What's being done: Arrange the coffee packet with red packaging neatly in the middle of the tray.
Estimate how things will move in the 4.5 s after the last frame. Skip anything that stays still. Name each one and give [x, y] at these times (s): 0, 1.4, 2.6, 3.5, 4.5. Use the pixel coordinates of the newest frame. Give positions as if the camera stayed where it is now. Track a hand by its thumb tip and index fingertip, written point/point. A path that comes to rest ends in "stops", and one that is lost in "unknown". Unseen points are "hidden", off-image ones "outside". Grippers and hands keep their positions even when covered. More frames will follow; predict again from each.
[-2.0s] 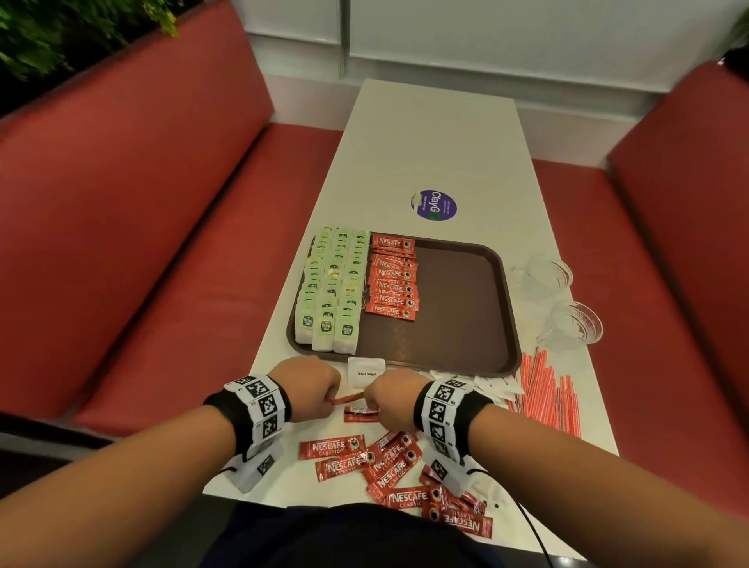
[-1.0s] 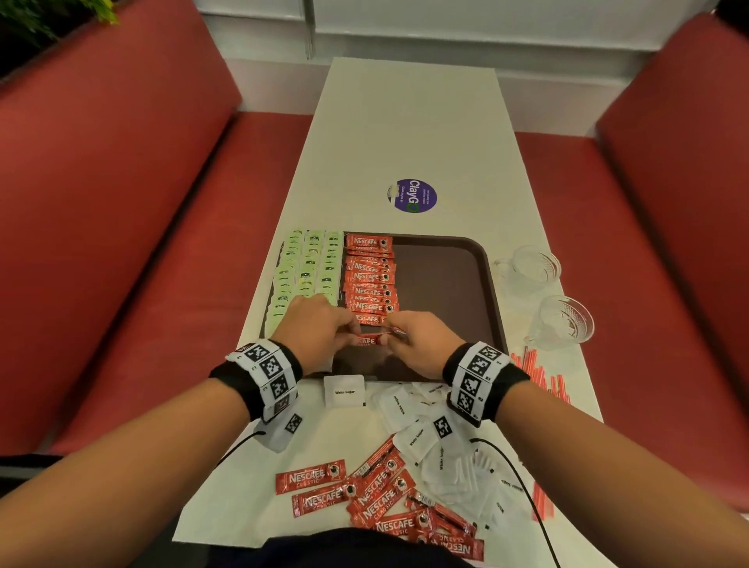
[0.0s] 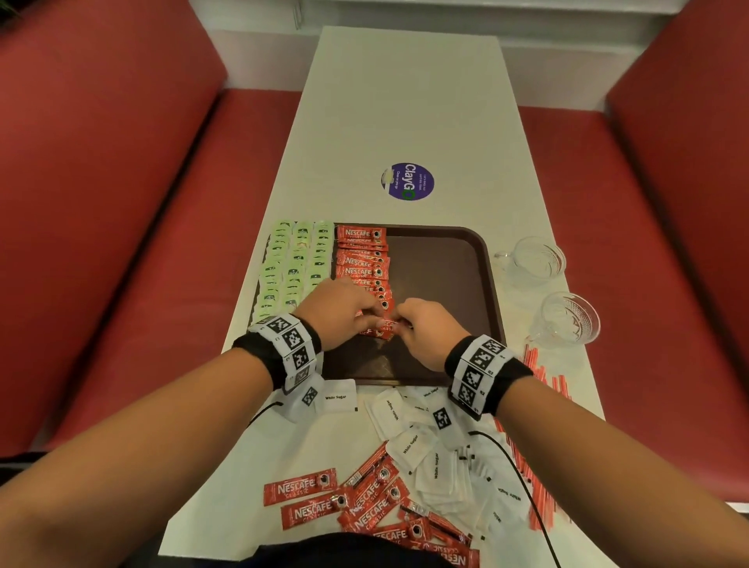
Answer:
red Nescafe coffee packet: [383, 327] [352, 344] [352, 344] hidden hidden
red Nescafe coffee packet: [300, 486] [300, 486] [329, 375] [371, 347] [360, 345]
red Nescafe coffee packet: [366, 466] [366, 466] [349, 365] [405, 316] [370, 337]
left hand: [385, 320]/[382, 316] [337, 405]/[333, 391] [323, 382]/[317, 375] [365, 346]/[365, 335] [354, 340]/[346, 336]
right hand: [393, 324]/[387, 322] [367, 422]/[367, 404] [346, 371]/[347, 364] [414, 319]/[422, 336] [395, 351]/[401, 342]

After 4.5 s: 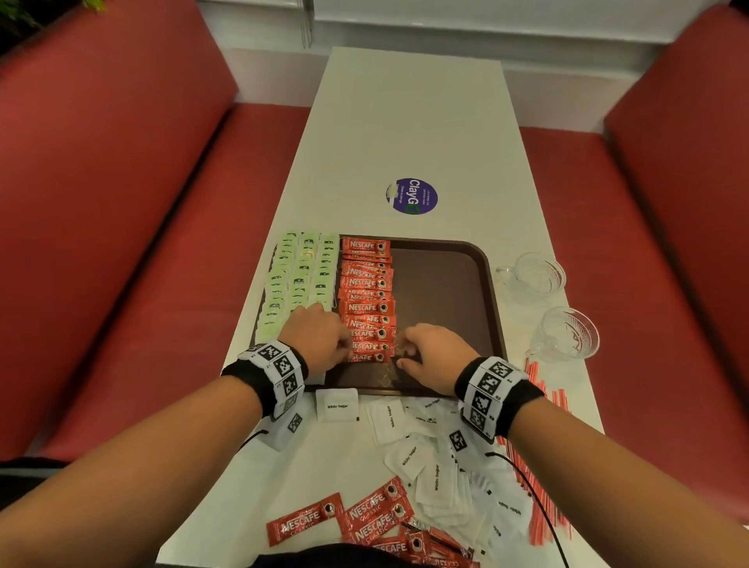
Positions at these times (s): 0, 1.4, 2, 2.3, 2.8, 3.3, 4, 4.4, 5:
red Nescafe coffee packet: [304, 519] [369, 504] [340, 449] [349, 411] [363, 365] stops
red Nescafe coffee packets bunch: [398, 546] [413, 547] [360, 450] [370, 393] [391, 351] [391, 350] [385, 337] [370, 349] [376, 322]
left hand: [356, 349]/[349, 345] [368, 545]/[364, 498] [330, 448]/[332, 440] [342, 413]/[336, 407] [350, 364]/[350, 361] [359, 367]/[355, 358] [373, 333]/[372, 334] [347, 353]/[345, 357] [372, 331]/[370, 324]
right hand: [397, 360]/[403, 352] outside/[427, 520] [372, 467]/[376, 462] [370, 409]/[377, 396] [390, 353]/[393, 356] [401, 356]/[396, 358] [385, 346]/[388, 340] [384, 353]/[390, 360] [366, 344]/[388, 359]

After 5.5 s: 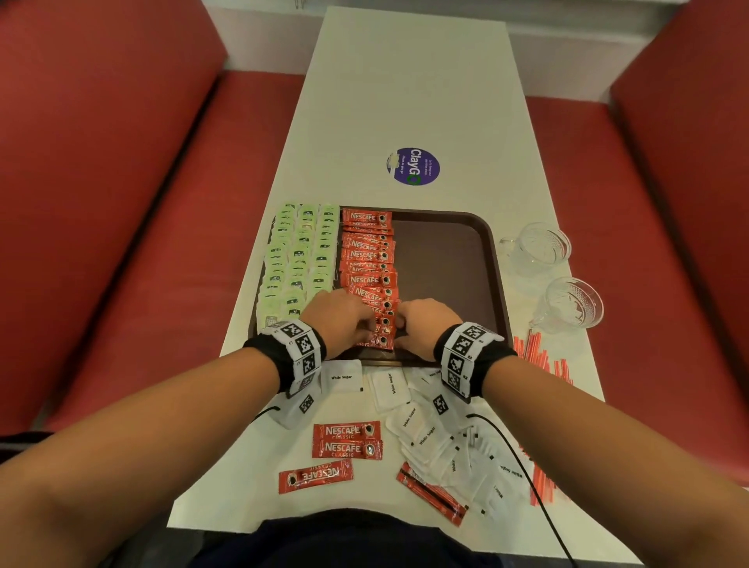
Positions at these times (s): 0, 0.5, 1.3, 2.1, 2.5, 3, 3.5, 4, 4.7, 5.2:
red Nescafe coffee packets bunch: [382, 319] [380, 318] [363, 322] [363, 322] hidden hidden hidden hidden hidden hidden
red Nescafe coffee packet: [346, 430] [346, 430] [347, 430] [370, 347] [390, 335] [398, 313] [393, 304] [377, 309] [367, 328] [367, 328]
red Nescafe coffee packet: [348, 449] [348, 449] [352, 448] [351, 366] [361, 338] [373, 347] [373, 339] [367, 340] stops
left hand: [373, 333]/[371, 327] [372, 333]/[368, 322] [340, 457]/[333, 431] [338, 371]/[330, 364] [353, 337]/[354, 335] [365, 341]/[358, 328] [377, 327]/[369, 305] [369, 306]/[366, 309] [365, 339]/[351, 336] [368, 438]/[360, 419]
right hand: [395, 339]/[401, 329] [391, 331]/[400, 319] [357, 433]/[354, 409] [379, 360]/[375, 345] [383, 342]/[379, 339] [410, 319]/[400, 307] [399, 314]/[402, 299] [385, 311]/[386, 310] [407, 432]/[424, 420] [420, 502]/[452, 483]

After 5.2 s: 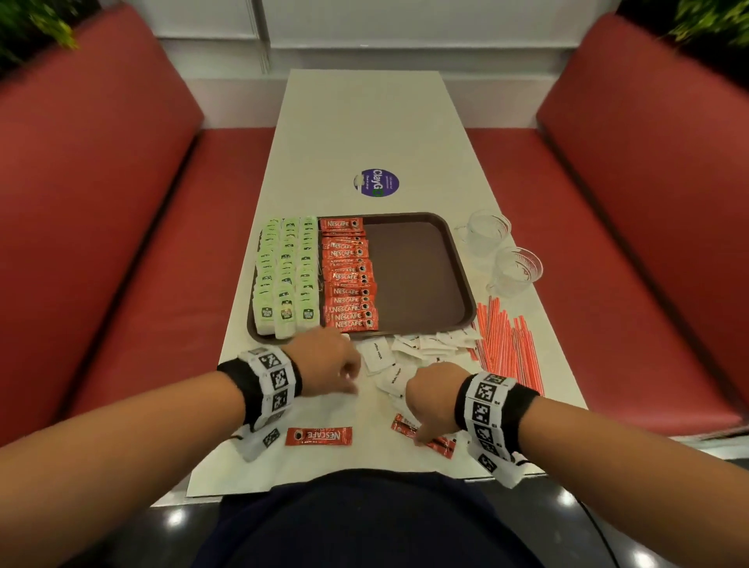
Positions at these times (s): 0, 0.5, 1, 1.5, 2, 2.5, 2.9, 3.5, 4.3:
red Nescafe coffee packet: [318, 436] [332, 439] [346, 359] [353, 312] [353, 310] [355, 314] stops
red Nescafe coffee packet: [423, 436] [414, 442] [380, 330] [369, 292] [383, 289] [379, 299] [362, 295] [354, 306] [354, 306]
left hand: [362, 389]/[354, 377] [331, 443]/[323, 426] [349, 352]/[353, 352] [357, 311]/[357, 308] [345, 322]/[344, 319] [353, 314]/[348, 311] [366, 294]/[361, 291] [348, 322]/[343, 321] [335, 280]/[323, 276]
right hand: [413, 439]/[438, 418] [423, 446]/[437, 430] [384, 342]/[378, 335] [355, 306]/[361, 302] [371, 293]/[380, 299] [388, 297]/[384, 301] [366, 297]/[366, 294] [380, 296]/[376, 286] [370, 278]/[372, 282]

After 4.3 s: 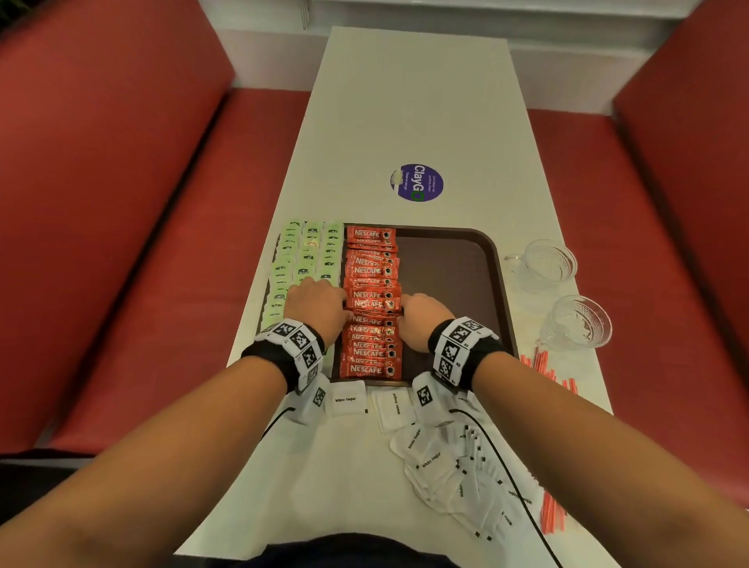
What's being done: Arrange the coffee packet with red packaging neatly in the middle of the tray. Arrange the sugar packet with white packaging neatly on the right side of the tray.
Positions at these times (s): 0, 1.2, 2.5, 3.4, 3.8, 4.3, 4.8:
white sugar packet: [346, 398] [344, 428] [369, 414] [418, 239] stops
white sugar packet: [394, 408] [383, 421] [402, 392] [470, 279] [450, 276] [431, 253] [418, 251]
left hand: [356, 308]/[343, 299] [346, 437]/[340, 397] [368, 426]/[370, 403] [415, 229]/[408, 228] [408, 233]/[399, 227] [422, 242]/[418, 241] [410, 241]/[403, 242]
right hand: [397, 314]/[398, 316] [392, 434]/[386, 396] [393, 406]/[392, 392] [465, 279]/[476, 283] [452, 271]/[459, 273] [448, 257]/[448, 247] [457, 322]/[455, 318]

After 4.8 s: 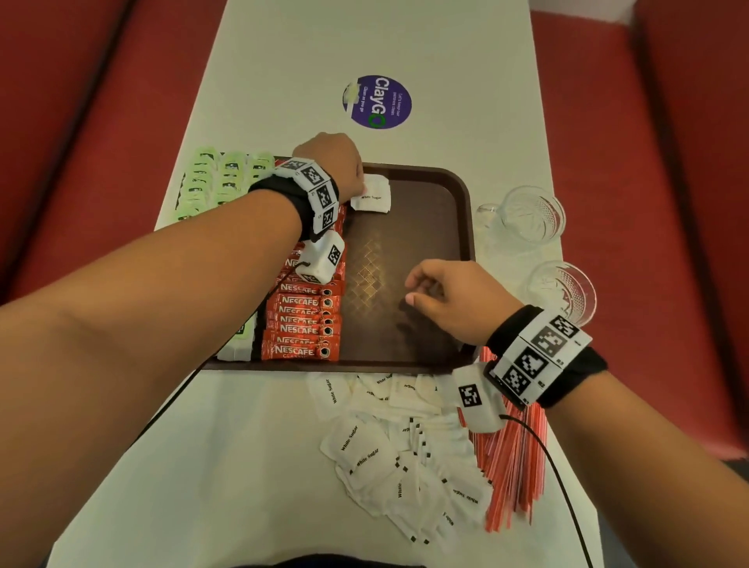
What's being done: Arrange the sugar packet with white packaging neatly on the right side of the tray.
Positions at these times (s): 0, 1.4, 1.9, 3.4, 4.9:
white sugar packet: hidden [402, 389] hidden [368, 201] hidden
white sugar packet: hidden [427, 393] [439, 374] [419, 262] [393, 218]
left hand: [361, 183]/[353, 184] [408, 382]/[390, 383] [416, 394]/[410, 387] [360, 197]/[353, 184] [388, 206]/[387, 207]
right hand: [407, 294]/[407, 288] [440, 391]/[439, 397] [463, 360]/[451, 359] [408, 227]/[419, 203] [406, 193]/[403, 197]

